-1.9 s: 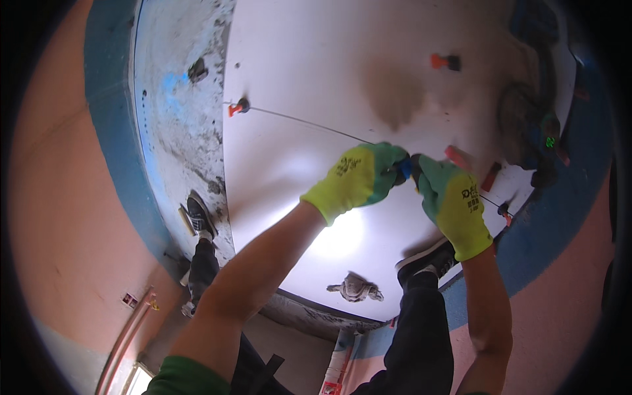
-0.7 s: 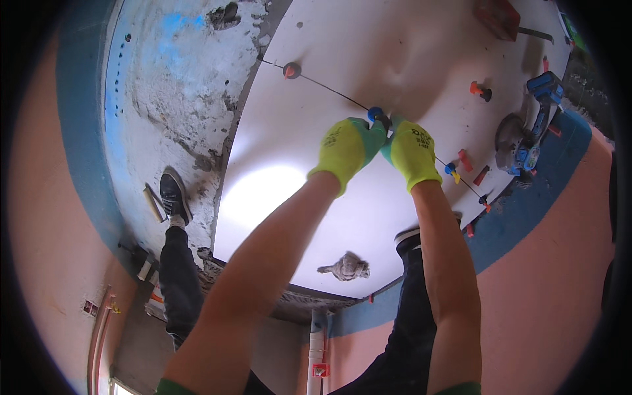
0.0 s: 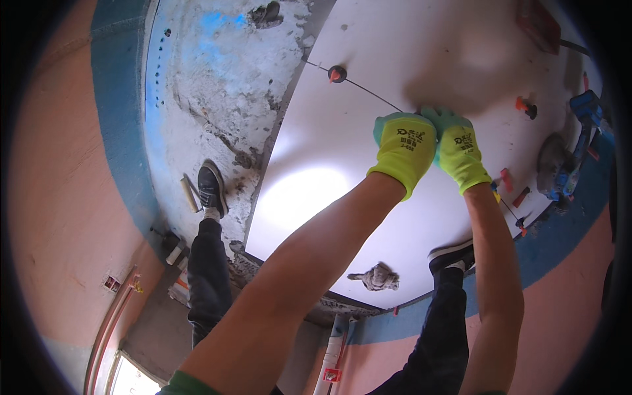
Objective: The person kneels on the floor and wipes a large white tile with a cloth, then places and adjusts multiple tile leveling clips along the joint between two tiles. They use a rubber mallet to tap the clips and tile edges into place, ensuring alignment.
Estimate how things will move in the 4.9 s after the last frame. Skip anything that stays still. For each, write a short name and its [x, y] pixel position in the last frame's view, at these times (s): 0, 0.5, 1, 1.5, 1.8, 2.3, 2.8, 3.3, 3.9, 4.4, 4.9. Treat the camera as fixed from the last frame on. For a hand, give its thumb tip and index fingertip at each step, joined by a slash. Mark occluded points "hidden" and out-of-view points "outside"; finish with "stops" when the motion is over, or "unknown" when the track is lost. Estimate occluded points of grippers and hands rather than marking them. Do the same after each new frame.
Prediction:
left hand: [416, 142]/[414, 144] [416, 141]/[413, 144] [423, 141]/[419, 145] [420, 143]/[418, 145] [421, 144]/[417, 147] [424, 141]/[421, 140] [383, 140]/[376, 122] [378, 142]/[369, 114] [352, 151]/[361, 140] [308, 159]/[325, 164] [298, 143]/[320, 144]
right hand: [425, 131]/[421, 120] [422, 133]/[418, 118] [425, 137]/[430, 127] [427, 133]/[421, 119] [428, 136]/[423, 122] [420, 137]/[421, 128] [418, 166]/[424, 179] [413, 165]/[421, 178] [421, 181]/[426, 184] [332, 251]/[332, 248] [336, 238]/[337, 234]

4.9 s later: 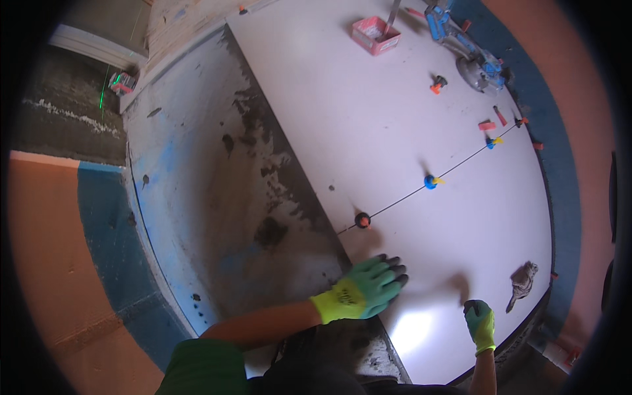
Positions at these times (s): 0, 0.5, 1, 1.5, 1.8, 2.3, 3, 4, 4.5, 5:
gray rubber mallet: hidden outside outside outside outside [417, 91] [505, 209] stops
red plastic box of tile spacers: [375, 35] [375, 35] [375, 35] [375, 35] [375, 35] [375, 35] [374, 38] [367, 101] [376, 101] [376, 101]
left hand: [386, 289]/[399, 272] [319, 99]/[319, 80] [258, 26]/[254, 12] [259, 31]/[253, 34] [272, 18]/[276, 25] [370, 206]/[361, 198] [365, 50]/[366, 44] [354, 96]/[354, 99] [463, 104]/[465, 103] [500, 122]/[495, 121]
right hand: [470, 307]/[467, 306] [381, 135]/[384, 113] [338, 103]/[352, 85] [336, 103]/[351, 85] [339, 99]/[353, 82] [442, 124]/[401, 122] [496, 215]/[497, 224] [488, 218]/[489, 225] [485, 219]/[487, 224] [480, 218]/[485, 223]

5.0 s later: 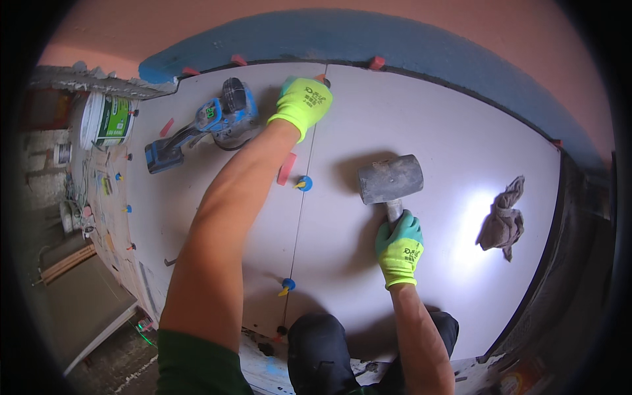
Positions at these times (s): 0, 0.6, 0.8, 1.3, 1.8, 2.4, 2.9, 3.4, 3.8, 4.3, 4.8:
gray rubber mallet: [394, 199] [393, 201] [392, 200] [390, 200] [394, 200] [395, 199] [395, 199] [396, 199] [398, 199] [415, 179] [432, 152]
left hand: [313, 101]/[312, 101] [314, 101]/[316, 99] [314, 100]/[315, 99] [310, 99]/[311, 100] [309, 93]/[313, 91] [305, 93]/[311, 89] [306, 95]/[314, 88] [313, 95]/[315, 93] [291, 150]/[291, 123] [366, 256]/[361, 235] [342, 350]/[336, 338]
right hand: [387, 222]/[400, 216] [387, 223]/[400, 215] [385, 223]/[399, 213] [382, 222]/[396, 214] [389, 224]/[403, 216] [388, 223]/[403, 215] [391, 225]/[404, 215] [390, 224]/[404, 215] [396, 222]/[407, 216] [408, 204]/[420, 204] [417, 194]/[430, 184]

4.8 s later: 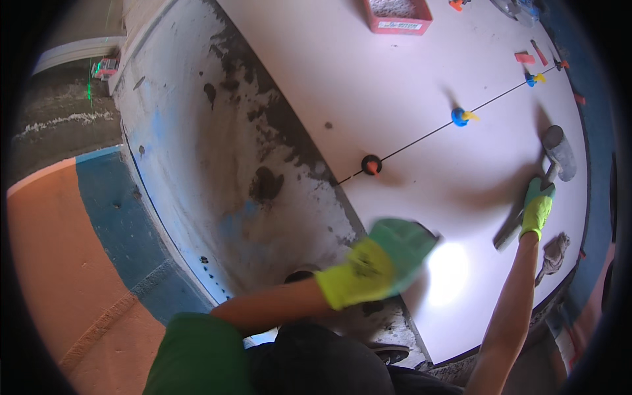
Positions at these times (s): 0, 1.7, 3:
gray rubber mallet: [554, 168] [549, 177] [483, 268]
left hand: [416, 259]/[434, 235] [414, 254]/[428, 232] [410, 230]/[428, 216]
right hand: [537, 177]/[540, 182] [531, 190]/[534, 193] [473, 296]/[483, 284]

